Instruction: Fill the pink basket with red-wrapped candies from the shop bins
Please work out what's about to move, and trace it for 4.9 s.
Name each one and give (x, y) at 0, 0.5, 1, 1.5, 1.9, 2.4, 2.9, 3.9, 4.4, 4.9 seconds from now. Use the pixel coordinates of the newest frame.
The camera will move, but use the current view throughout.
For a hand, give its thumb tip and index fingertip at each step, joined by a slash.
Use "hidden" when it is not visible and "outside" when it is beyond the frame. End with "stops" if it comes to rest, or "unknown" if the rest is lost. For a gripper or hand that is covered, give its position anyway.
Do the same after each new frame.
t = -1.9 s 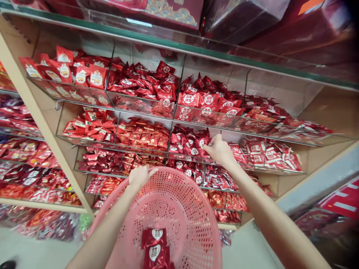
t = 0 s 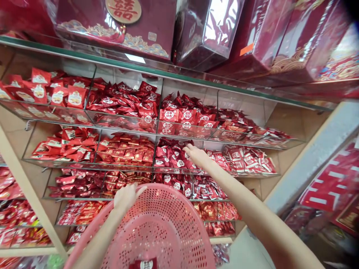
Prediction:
pink plastic basket: (147, 238) (144, 240) (147, 244) (147, 261) (145, 268) (145, 268) (145, 268) (150, 265) (149, 246) (148, 236)
red candy packet with white heart: (144, 265) (141, 266) outside outside outside outside outside outside (152, 266) (153, 267)
red candy packet with white heart: hidden hidden (190, 157) (170, 183) (143, 251) outside outside outside outside outside
right hand: (190, 155)/(184, 150) (188, 154)/(185, 155) (190, 155)/(190, 156) (176, 185)/(178, 188) (150, 247)/(156, 248) outside outside outside outside outside/(124, 253)

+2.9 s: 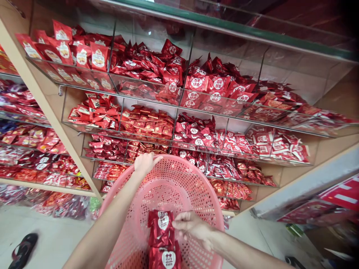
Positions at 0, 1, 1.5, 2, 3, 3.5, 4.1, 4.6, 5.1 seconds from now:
pink plastic basket: (163, 217) (166, 215) (165, 202) (165, 195) (167, 202) (167, 213) (167, 219) stops
red candy packet with white heart: (161, 218) (166, 220) (168, 216) (169, 217) (171, 218) (170, 216) hidden hidden hidden
red candy packet with white heart: (163, 222) (138, 240) (140, 228) (140, 226) (141, 222) (142, 227) (142, 231) (144, 239) (145, 240)
red candy packet with white heart: hidden hidden hidden hidden (195, 126) (191, 166) (146, 214) (158, 229) (162, 231)
red candy packet with white heart: (167, 259) (173, 260) hidden hidden hidden (175, 254) (173, 262) stops
right hand: (171, 225)/(176, 227) (140, 255)/(140, 232) (138, 244)/(139, 219) (143, 214)/(146, 203) (193, 129)/(197, 123) (194, 162)/(185, 157) (145, 220)/(150, 209) (158, 233)/(161, 222) (168, 230)/(166, 220)

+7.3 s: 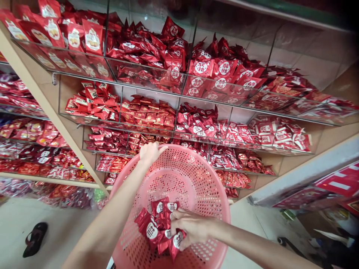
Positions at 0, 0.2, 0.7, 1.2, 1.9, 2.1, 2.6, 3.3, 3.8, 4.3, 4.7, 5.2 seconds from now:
pink plastic basket: (170, 207) (170, 207) (170, 207) (170, 207) (170, 206) (169, 206) (168, 200) (167, 197) (169, 202) stops
red candy packet with white heart: (150, 231) (150, 231) (151, 233) (150, 234) (150, 233) (149, 232) (149, 229) (148, 223) (150, 231) (150, 235) (150, 236) (150, 232)
red candy packet with white heart: (177, 241) (181, 239) (166, 220) stops
red candy packet with white heart: hidden hidden hidden hidden hidden hidden hidden (201, 130) (183, 151) (158, 199) (154, 207) (157, 202)
right hand: (182, 252)/(174, 238) (182, 250)/(179, 237) (165, 218)/(164, 210) (159, 214)/(157, 206) (150, 208)/(149, 204) (155, 199)/(151, 198) (173, 177)/(170, 175) (201, 124)/(202, 128) (191, 144)/(191, 146) (154, 195)/(155, 195) (150, 205)/(147, 201) (167, 229)/(166, 216)

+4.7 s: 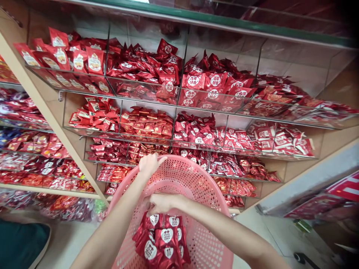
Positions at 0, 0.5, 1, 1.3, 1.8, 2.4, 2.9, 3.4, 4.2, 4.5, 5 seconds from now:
pink plastic basket: (170, 217) (170, 215) (170, 215) (169, 215) (168, 207) (167, 198) (167, 201) (169, 208) (172, 218) (171, 205) (172, 197)
red candy packet with white heart: hidden hidden hidden hidden hidden hidden (208, 137) (214, 138) (169, 241) hidden hidden
right hand: (149, 217)/(146, 212) (166, 243)/(166, 229) (155, 214)/(155, 208) (150, 220)/(147, 213) (143, 232)/(144, 225) (206, 134)/(205, 131) (207, 138)/(211, 127) (217, 130)/(216, 132) (151, 243)/(157, 235) unknown

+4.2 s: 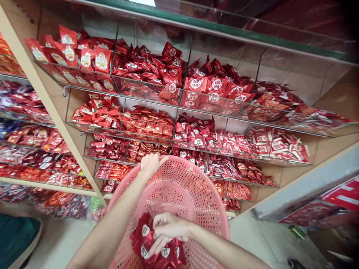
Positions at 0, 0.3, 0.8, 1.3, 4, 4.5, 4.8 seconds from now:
pink plastic basket: (168, 217) (168, 205) (169, 196) (172, 192) (188, 198) (186, 172) (185, 178)
left hand: (168, 158)/(157, 159) (168, 157)/(158, 158) (169, 156)/(160, 158) (170, 156)/(161, 158) (182, 156)/(172, 157) (184, 159)/(176, 160) (188, 161)/(179, 163)

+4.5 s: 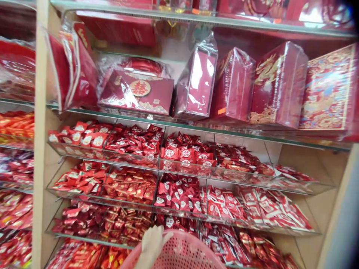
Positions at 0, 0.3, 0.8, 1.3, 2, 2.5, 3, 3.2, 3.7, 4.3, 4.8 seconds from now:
pink plastic basket: (174, 256) (172, 267) outside outside outside outside outside outside outside outside outside
red candy packet with white heart: hidden hidden hidden (163, 205) outside hidden hidden hidden hidden hidden hidden
left hand: (171, 231)/(163, 233) (176, 234)/(167, 237) (178, 239)/(170, 241) (176, 240)/(166, 242) (177, 240)/(166, 240) (179, 238)/(166, 237) (176, 235)/(165, 235) (176, 234)/(164, 234) (170, 232)/(159, 233) stops

